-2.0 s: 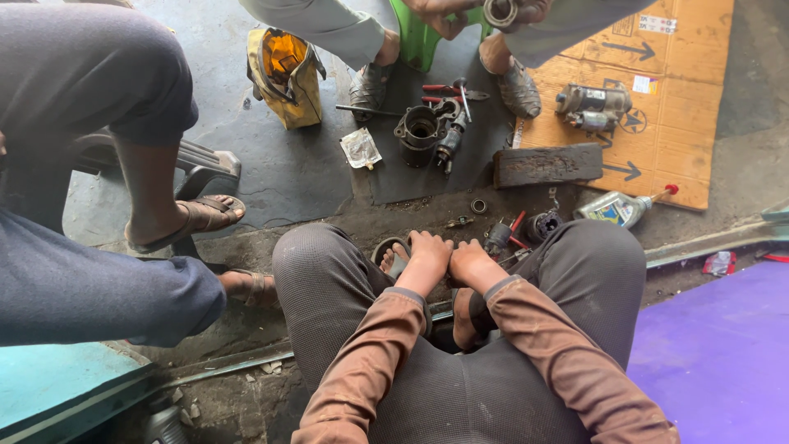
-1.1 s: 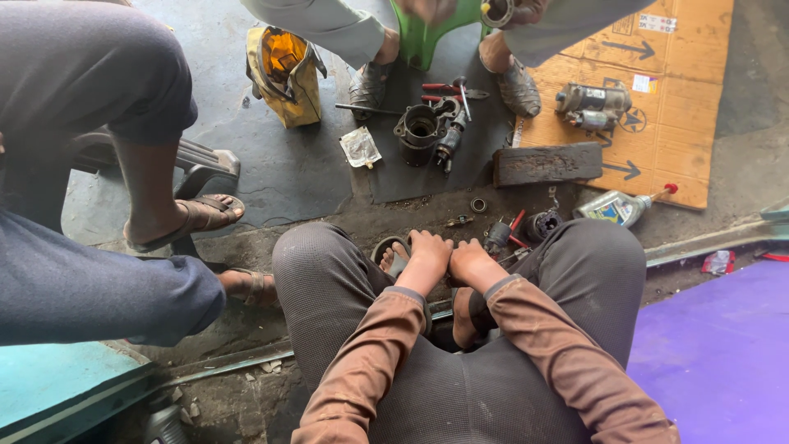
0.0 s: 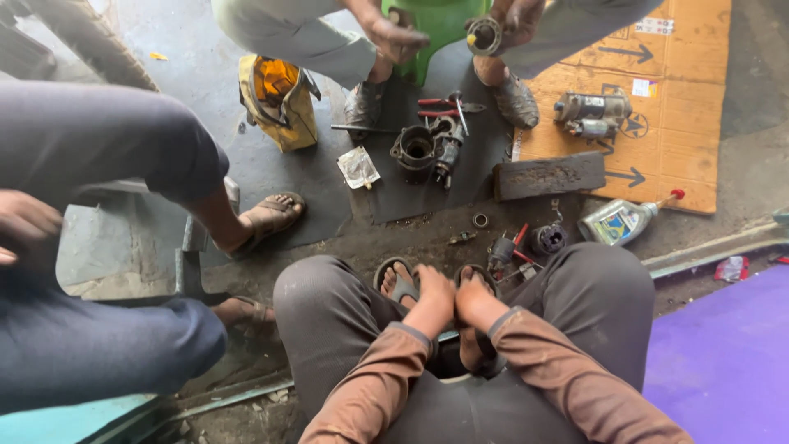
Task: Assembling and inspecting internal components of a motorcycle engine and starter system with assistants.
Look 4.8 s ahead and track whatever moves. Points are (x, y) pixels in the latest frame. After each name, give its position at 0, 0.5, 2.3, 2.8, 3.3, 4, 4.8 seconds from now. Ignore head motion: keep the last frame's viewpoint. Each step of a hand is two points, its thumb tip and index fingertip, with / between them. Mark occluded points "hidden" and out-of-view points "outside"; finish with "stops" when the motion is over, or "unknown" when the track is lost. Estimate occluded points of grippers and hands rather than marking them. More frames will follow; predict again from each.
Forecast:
left hand: (446, 303)/(442, 287) (422, 339)/(414, 335) (538, 275)/(530, 269) (545, 273)/(541, 269) (552, 271)/(550, 267) (552, 271)/(551, 266) (553, 266)/(551, 261)

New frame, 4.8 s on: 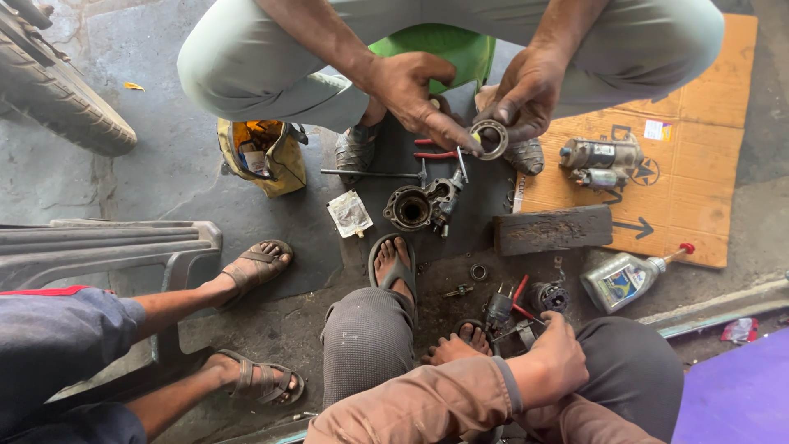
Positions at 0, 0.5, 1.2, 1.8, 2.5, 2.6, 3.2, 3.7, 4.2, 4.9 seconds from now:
right hand: (437, 350)/(471, 329) (432, 369)/(442, 365) (433, 364)/(445, 361) (434, 362)/(449, 354) (438, 370)/(443, 366) (438, 369)/(444, 365) (438, 372)/(435, 362) stops

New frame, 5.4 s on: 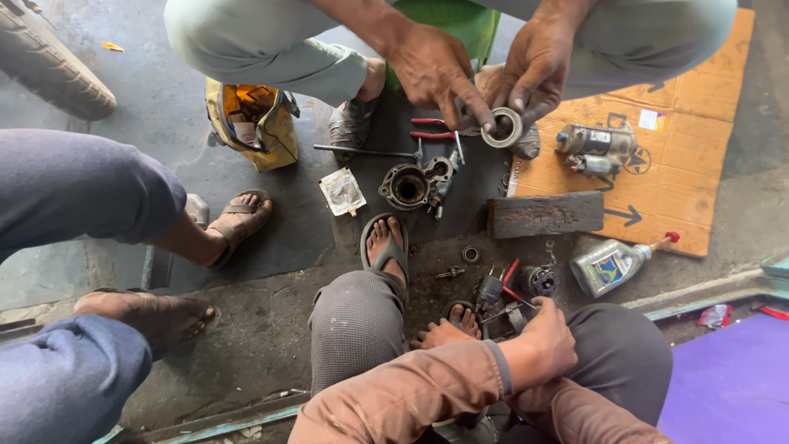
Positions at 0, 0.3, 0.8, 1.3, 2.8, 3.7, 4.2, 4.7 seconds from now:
left hand: (553, 363)/(550, 353) (553, 362)/(549, 351) (554, 360)/(548, 350) (551, 361)/(547, 350) (550, 357)/(546, 347) (708, 400)/(726, 403) unknown
right hand: (424, 358)/(422, 351) (426, 359)/(421, 350) (425, 358)/(422, 349) (426, 358)/(424, 348) (426, 356)/(425, 347) (418, 325)/(418, 318) (447, 329)/(446, 323) (431, 321)/(426, 317)

